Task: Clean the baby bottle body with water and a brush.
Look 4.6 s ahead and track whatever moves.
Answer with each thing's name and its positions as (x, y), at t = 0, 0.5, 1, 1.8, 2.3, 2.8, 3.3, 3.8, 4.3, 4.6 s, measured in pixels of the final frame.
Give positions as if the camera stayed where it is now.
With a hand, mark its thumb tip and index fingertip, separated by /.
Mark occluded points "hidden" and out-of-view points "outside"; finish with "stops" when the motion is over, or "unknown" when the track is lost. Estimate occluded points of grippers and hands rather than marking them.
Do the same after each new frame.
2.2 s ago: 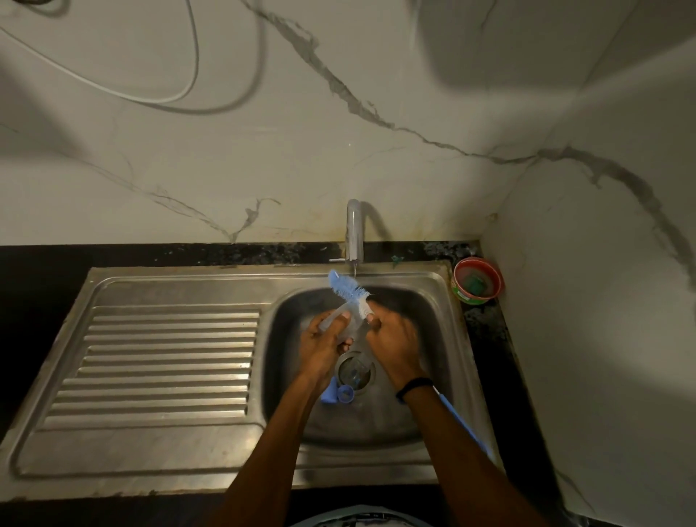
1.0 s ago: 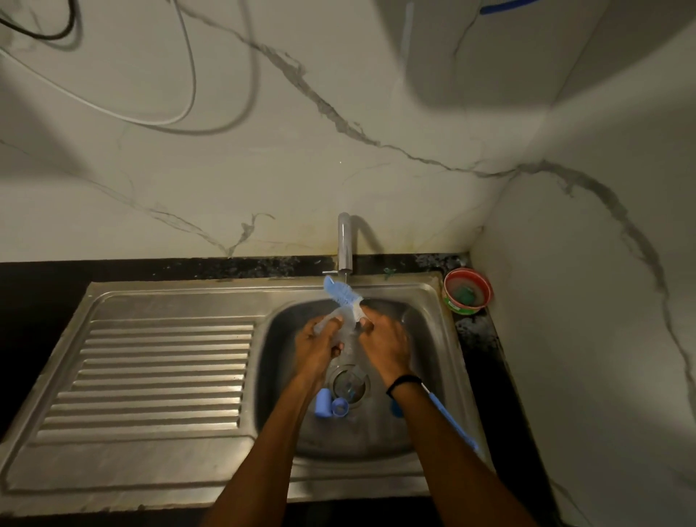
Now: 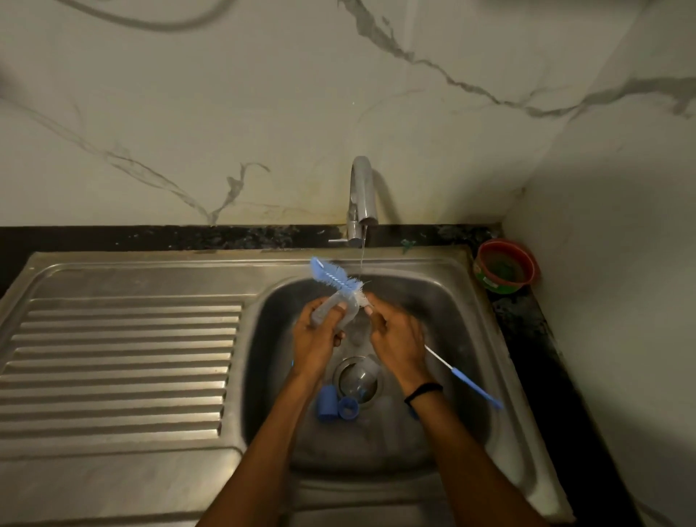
clear plastic baby bottle: (335, 310) (330, 308) (352, 300) (349, 299) (341, 291) (346, 292) (343, 299) (340, 302) (342, 298) (348, 299)
blue long-handled bottle brush: (336, 278) (332, 280) (351, 278) (351, 280) (346, 278) (348, 278) (350, 280) (344, 283) (345, 282) (353, 282)
left hand: (340, 305)/(334, 301) (338, 305)/(331, 295) (345, 295)/(341, 288) (342, 296)/(337, 290) (336, 289)/(329, 284) (335, 291)/(332, 286) (341, 300)/(332, 290) (333, 292)/(327, 288) (337, 292)/(329, 282) (344, 296)/(337, 284)

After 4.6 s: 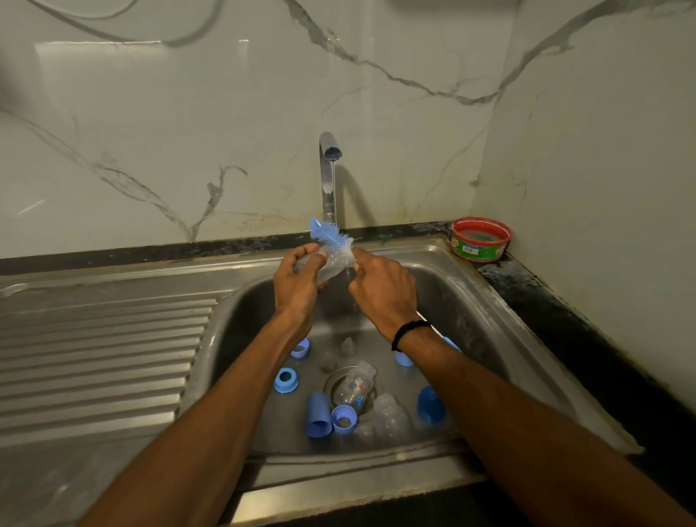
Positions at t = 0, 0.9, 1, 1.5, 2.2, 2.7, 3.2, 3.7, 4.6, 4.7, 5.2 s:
left hand: (323, 256)/(315, 248) (328, 266)/(309, 261) (332, 268)/(315, 260) (336, 274)/(315, 258) (342, 273)/(321, 254) (335, 265)/(323, 266) (336, 269)/(318, 256) (333, 260)/(319, 255) (330, 268)/(316, 263) (336, 269)/(321, 261) (331, 253)/(325, 251)

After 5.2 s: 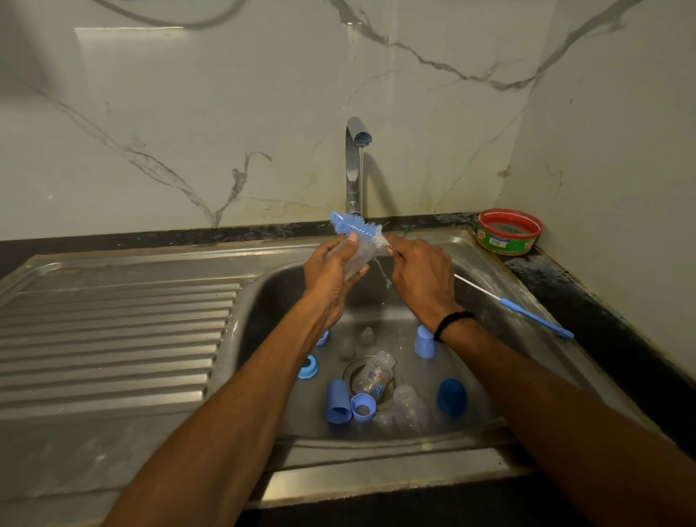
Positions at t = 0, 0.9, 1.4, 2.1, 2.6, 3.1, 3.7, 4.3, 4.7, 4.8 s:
clear plastic baby bottle: (357, 251) (360, 249) (350, 248) (330, 249) (319, 251) (353, 256) (355, 258) (358, 258) (338, 254) (342, 255)
blue long-handled bottle brush: (357, 226) (359, 223) (358, 226) (363, 224) (378, 243) (375, 254) (374, 257) (376, 256) (376, 248) (382, 250)
left hand: (356, 243)/(349, 240) (365, 245)/(350, 237) (363, 249)/(343, 240) (311, 237)/(320, 250) (299, 241)/(307, 254) (342, 245)/(342, 248) (339, 248)/(341, 248) (336, 245)/(338, 248) (321, 242)/(322, 253) (322, 242)/(324, 254)
right hand: (395, 250)/(387, 237) (396, 250)/(391, 237) (395, 250)/(389, 236) (405, 244)/(395, 238) (427, 251)/(417, 254) (411, 257)/(401, 253) (405, 256)/(393, 251) (408, 255)/(397, 253) (418, 254)/(408, 256) (421, 255)/(411, 255)

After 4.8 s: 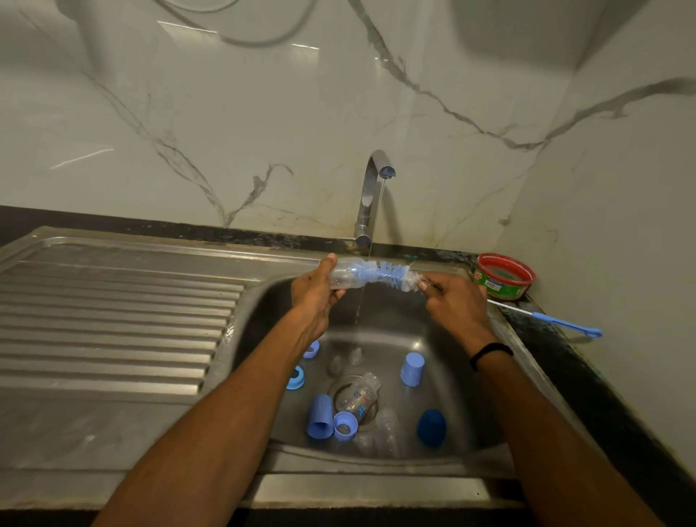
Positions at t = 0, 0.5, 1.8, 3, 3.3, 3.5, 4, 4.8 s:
clear plastic baby bottle: (349, 273) (346, 270) (371, 277) (366, 268) (359, 267) (360, 268) (344, 270) (348, 270)
blue long-handled bottle brush: (387, 274) (387, 267) (391, 276) (386, 272) (383, 272) (384, 274) (384, 276) (374, 269)
left hand: (332, 258)/(332, 269) (325, 257)/(330, 268) (384, 291)/(375, 272) (369, 267)/(361, 267) (362, 262)/(355, 268) (364, 265)/(357, 264) (345, 263)/(331, 267) (359, 266)/(334, 256)
right hand: (424, 285)/(414, 283) (434, 274)/(422, 267) (403, 285)/(405, 292) (398, 282)/(402, 292) (396, 284)/(399, 292) (395, 283)/(399, 294) (401, 287)/(407, 292) (383, 292)/(390, 289)

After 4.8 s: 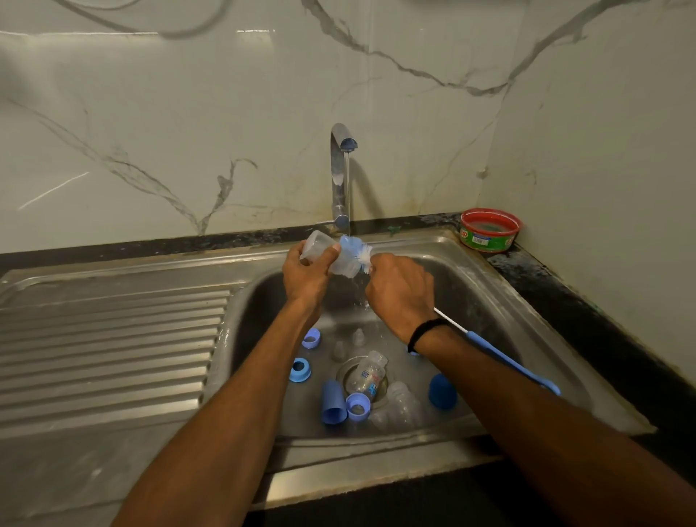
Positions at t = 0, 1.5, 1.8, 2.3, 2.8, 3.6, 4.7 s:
clear plastic baby bottle: (331, 254) (327, 255) (333, 253) (333, 250) (313, 257) (351, 253) (348, 252)
blue long-handled bottle brush: (355, 249) (350, 257) (355, 254) (358, 254) (363, 256) (338, 236) (340, 240)
left hand: (340, 248)/(314, 243) (335, 246)/(314, 243) (335, 250)/(320, 240) (335, 245)/(321, 234) (312, 248)/(299, 249) (341, 250)/(344, 259) (331, 247)/(339, 263)
right hand: (368, 270)/(375, 265) (366, 278)/(367, 279) (367, 273)/(369, 273) (374, 275)/(377, 268) (386, 271)/(388, 266) (357, 270)/(361, 262) (364, 269)/(359, 274)

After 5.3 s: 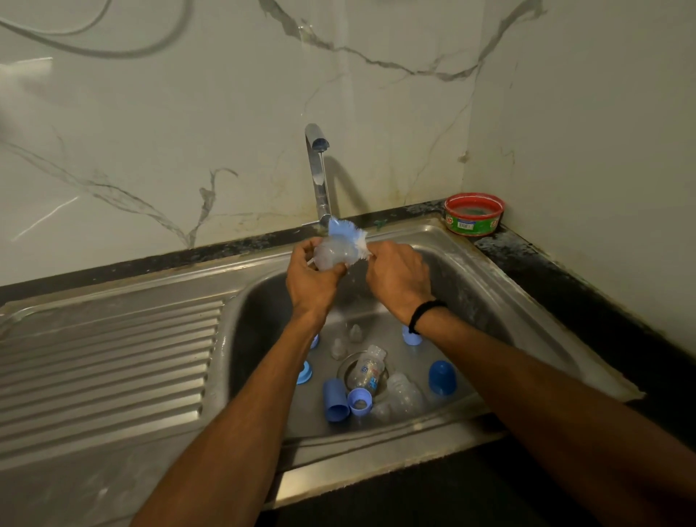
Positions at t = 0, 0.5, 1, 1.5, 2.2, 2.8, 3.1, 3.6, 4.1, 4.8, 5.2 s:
blue long-handled bottle brush: (346, 231) (330, 236) (342, 235) (324, 240) (322, 241) (313, 252) (322, 240) (320, 240) (323, 232) (334, 234) (327, 238)
left hand: (345, 266)/(320, 246) (344, 268)/(320, 246) (335, 257)/(321, 251) (316, 253)/(324, 256) (313, 252)/(325, 259) (305, 253)/(321, 262) (309, 254)/(323, 259) (307, 250)/(325, 255) (303, 255)/(324, 263) (323, 251)/(327, 255) (335, 267)/(317, 251)
right hand: (364, 259)/(363, 257) (360, 261)/(360, 257) (361, 262)/(359, 262) (357, 263)/(355, 262) (355, 265)/(352, 264) (352, 269)/(349, 268) (357, 266)/(355, 263) (355, 266)/(350, 262) (355, 266)/(350, 261) (362, 266)/(359, 266) (365, 263)/(363, 261)

